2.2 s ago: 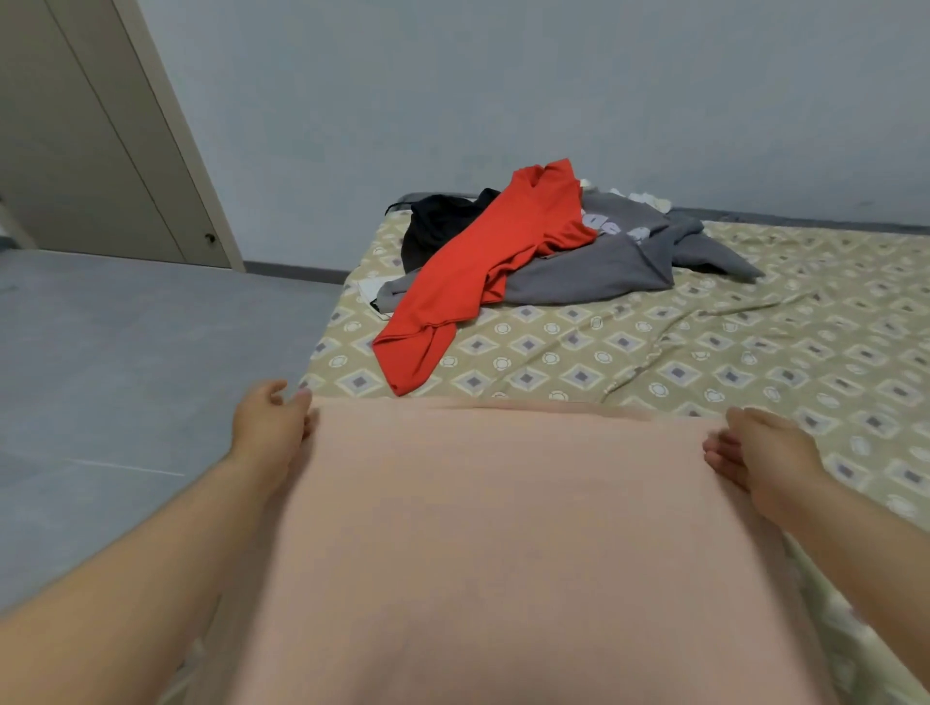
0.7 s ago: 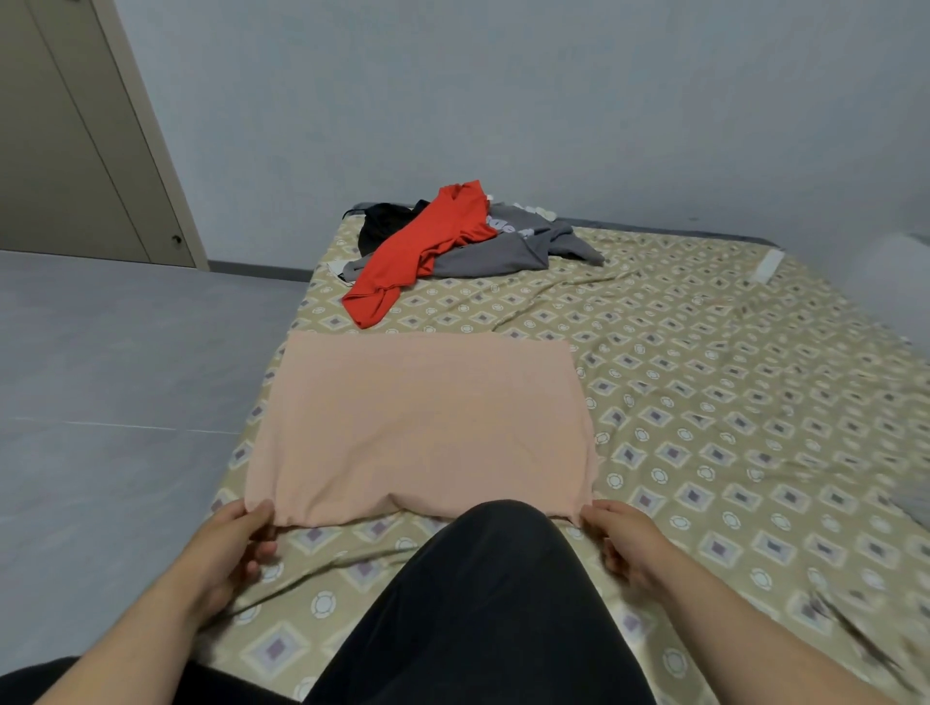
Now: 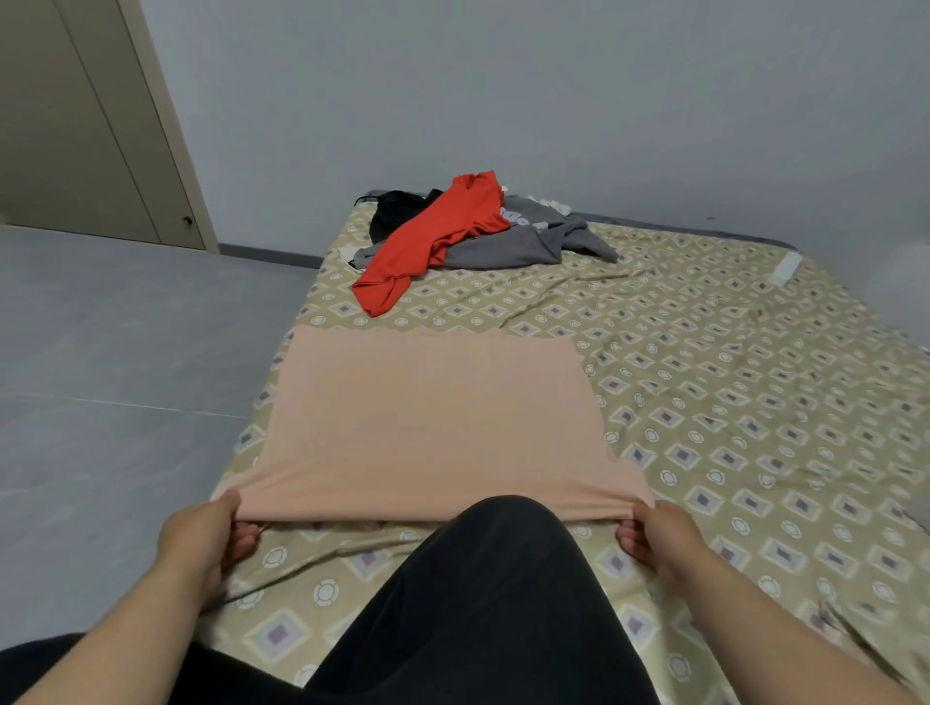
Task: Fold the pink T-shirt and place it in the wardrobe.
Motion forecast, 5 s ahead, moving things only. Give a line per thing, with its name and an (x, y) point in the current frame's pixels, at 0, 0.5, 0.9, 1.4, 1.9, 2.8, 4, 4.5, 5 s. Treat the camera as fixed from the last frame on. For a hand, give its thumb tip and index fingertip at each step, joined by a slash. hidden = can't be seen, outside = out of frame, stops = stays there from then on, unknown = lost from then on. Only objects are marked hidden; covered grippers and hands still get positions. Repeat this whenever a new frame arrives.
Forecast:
pink T-shirt: (433, 427) (435, 426) (431, 374) (428, 397) (434, 404) (435, 406) (383, 367) (407, 375) (364, 375)
left hand: (238, 495)/(240, 508) (262, 495)/(252, 508) (131, 283)/(155, 285) (151, 253)/(131, 216) (237, 309)/(223, 275) (306, 326)/(294, 314) (402, 366)/(416, 370) (426, 342)/(424, 338) (316, 335)/(326, 321)
right hand: (639, 515)/(633, 507) (617, 498)/(607, 500) (707, 314)/(699, 307) (688, 297)/(703, 253) (612, 331)/(602, 304) (537, 342)/(559, 323) (424, 401)/(417, 382) (406, 388)/(419, 396) (297, 381)/(310, 394)

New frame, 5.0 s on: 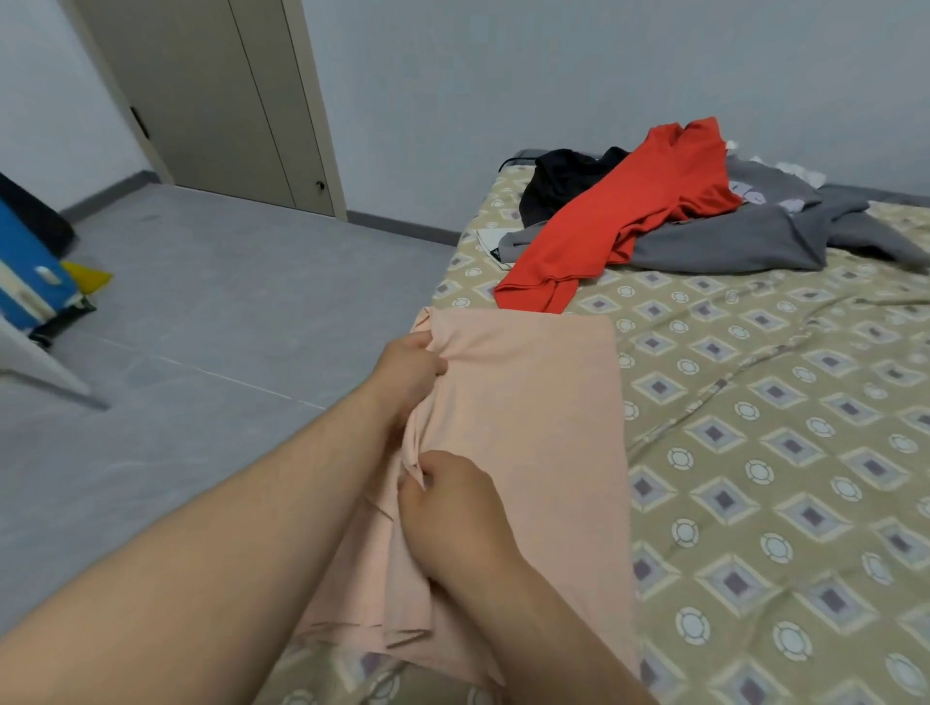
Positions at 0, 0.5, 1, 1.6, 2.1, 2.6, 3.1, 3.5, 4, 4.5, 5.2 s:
pink T-shirt: (509, 458) (495, 462) (495, 450) (499, 433) (487, 470) (486, 491) (449, 618) outside outside (414, 637) (423, 603)
left hand: (441, 375)/(458, 353) (400, 476)/(398, 464) (436, 360)/(433, 368) (426, 389)/(426, 351) (422, 478)/(406, 428) (370, 566)/(357, 557) (245, 661)/(276, 638) outside (171, 637)/(202, 683) (256, 517)/(266, 577) (281, 476)/(290, 482)
right hand: (407, 470)/(425, 505) (460, 500)/(447, 506) (436, 494)/(445, 495) (467, 457)/(462, 470) (510, 493)/(530, 454) (577, 652)/(578, 631) outside outside (585, 666)/(553, 677) (580, 541)/(567, 583) (569, 492)/(561, 517)

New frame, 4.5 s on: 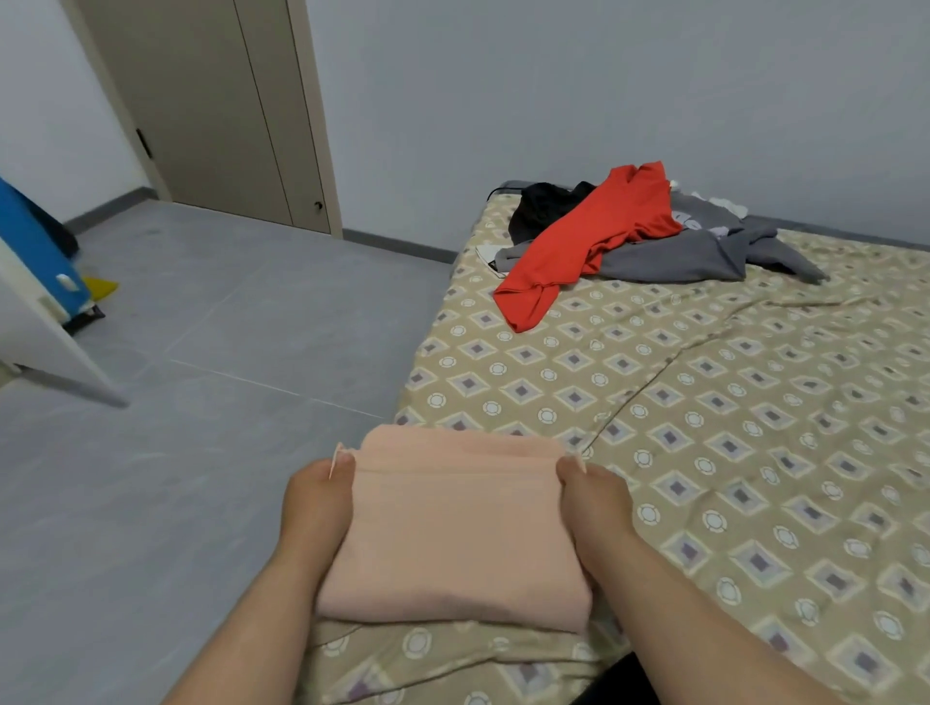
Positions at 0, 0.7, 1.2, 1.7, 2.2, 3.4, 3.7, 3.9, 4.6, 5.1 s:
pink T-shirt: (456, 528) (458, 511) (458, 510) (461, 508) (459, 515) (458, 524) (455, 506) (453, 493) (266, 348) outside
left hand: (337, 448)/(345, 492) (351, 422)/(356, 426) (349, 524)/(344, 541) (370, 531)/(360, 548) (374, 527)/(356, 529) (385, 515)/(376, 518) (385, 492)/(384, 488) (387, 460)/(388, 467) (175, 357)/(170, 344) outside
right hand: (570, 458)/(562, 489) (561, 431)/(554, 453) (578, 547)/(571, 544) (562, 562)/(565, 582) (543, 527)/(564, 545) (530, 509)/(533, 502) (526, 482)/(533, 475) (512, 455)/(517, 450) (336, 308)/(320, 286) outside

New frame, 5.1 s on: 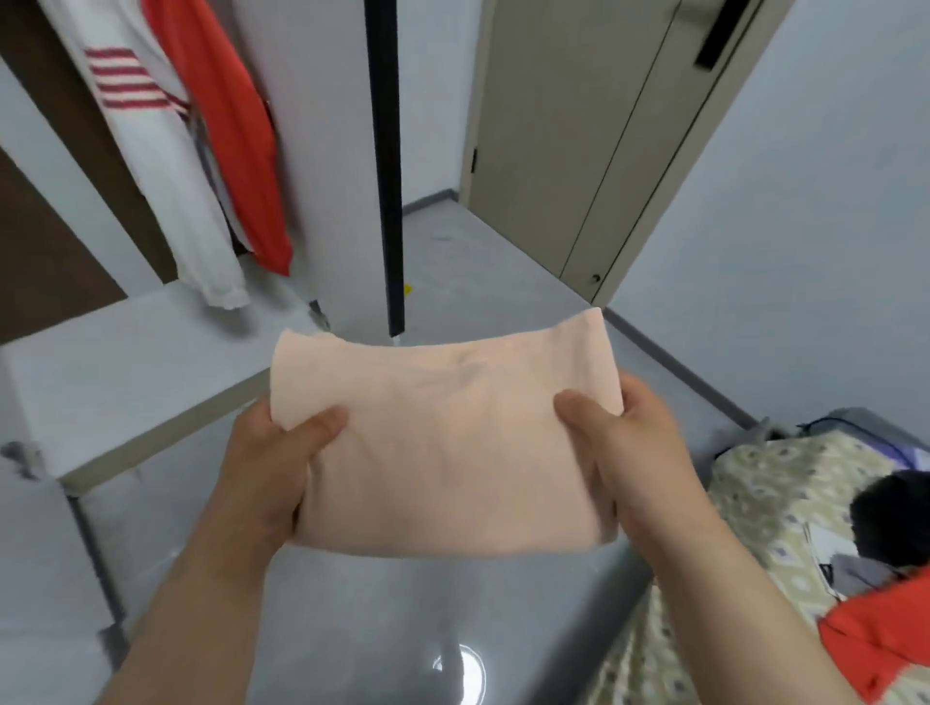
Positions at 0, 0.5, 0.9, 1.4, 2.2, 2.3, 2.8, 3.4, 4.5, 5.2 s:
pink T-shirt: (448, 443) (155, 95) hidden hidden hidden hidden hidden outside outside outside
left hand: (352, 407)/(335, 386) outside/(42, 89) outside unknown
right hand: (562, 394)/(564, 381) (469, 84)/(471, 64) unknown

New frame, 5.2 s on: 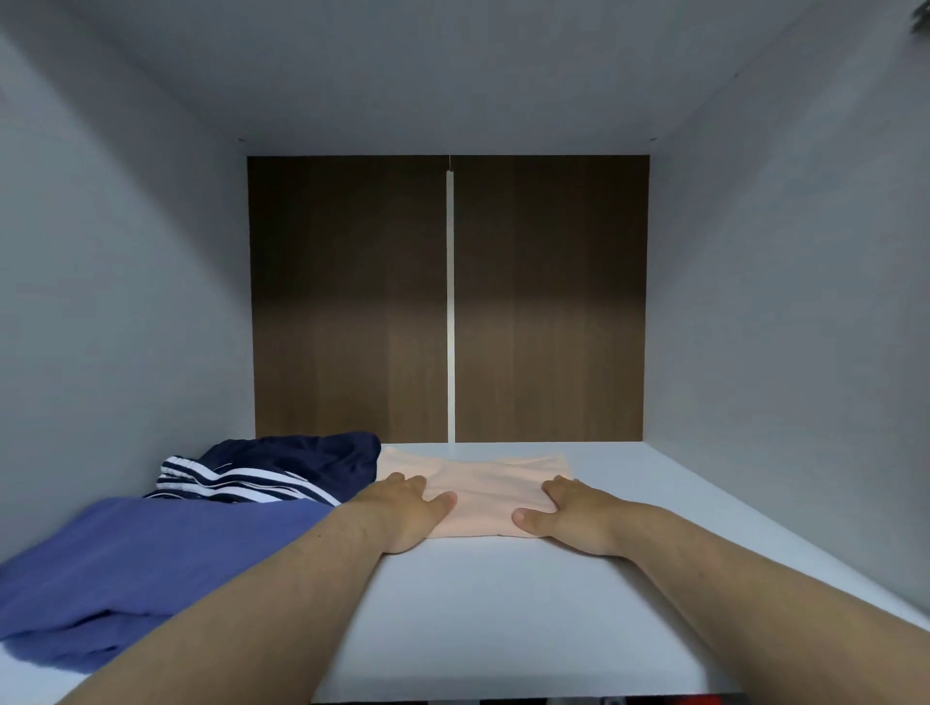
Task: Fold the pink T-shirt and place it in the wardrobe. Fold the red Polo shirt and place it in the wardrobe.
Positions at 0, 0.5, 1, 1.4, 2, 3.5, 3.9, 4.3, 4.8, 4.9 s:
pink T-shirt: (477, 494) (475, 481) (467, 480) (446, 487) (446, 487) hidden hidden hidden hidden hidden
left hand: (450, 489)/(420, 476) (436, 472)/(412, 479) (449, 515)/(432, 518) (475, 557)/(467, 512) outside/(657, 688) unknown
right hand: (512, 507)/(542, 480) (510, 494)/(540, 482) (554, 507)/(562, 497) (600, 551)/(590, 491) outside unknown

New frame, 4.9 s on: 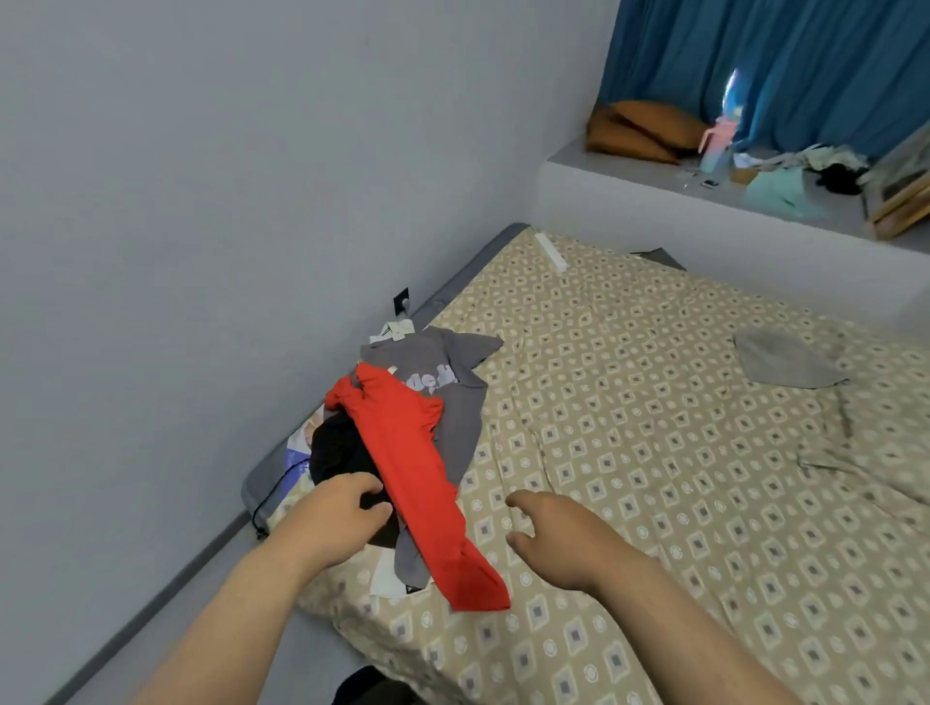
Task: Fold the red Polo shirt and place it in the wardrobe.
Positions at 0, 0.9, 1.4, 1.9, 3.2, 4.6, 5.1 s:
red polo shirt: (410, 468) (407, 451) (407, 442) (416, 455) (528, 337) (529, 281) (508, 249)
left hand: (387, 501)/(388, 490) (392, 415)/(398, 388) (387, 424)/(376, 419) (394, 455)/(389, 464) (508, 304)/(536, 357) (499, 208)/(499, 224) (569, 106)/(564, 102)
right hand: (509, 527)/(504, 492) (411, 455)/(434, 447) (428, 436)/(429, 442) (476, 408)/(470, 418) (544, 230)/(537, 274) (596, 230)/(589, 206) (475, 242)/(496, 248)

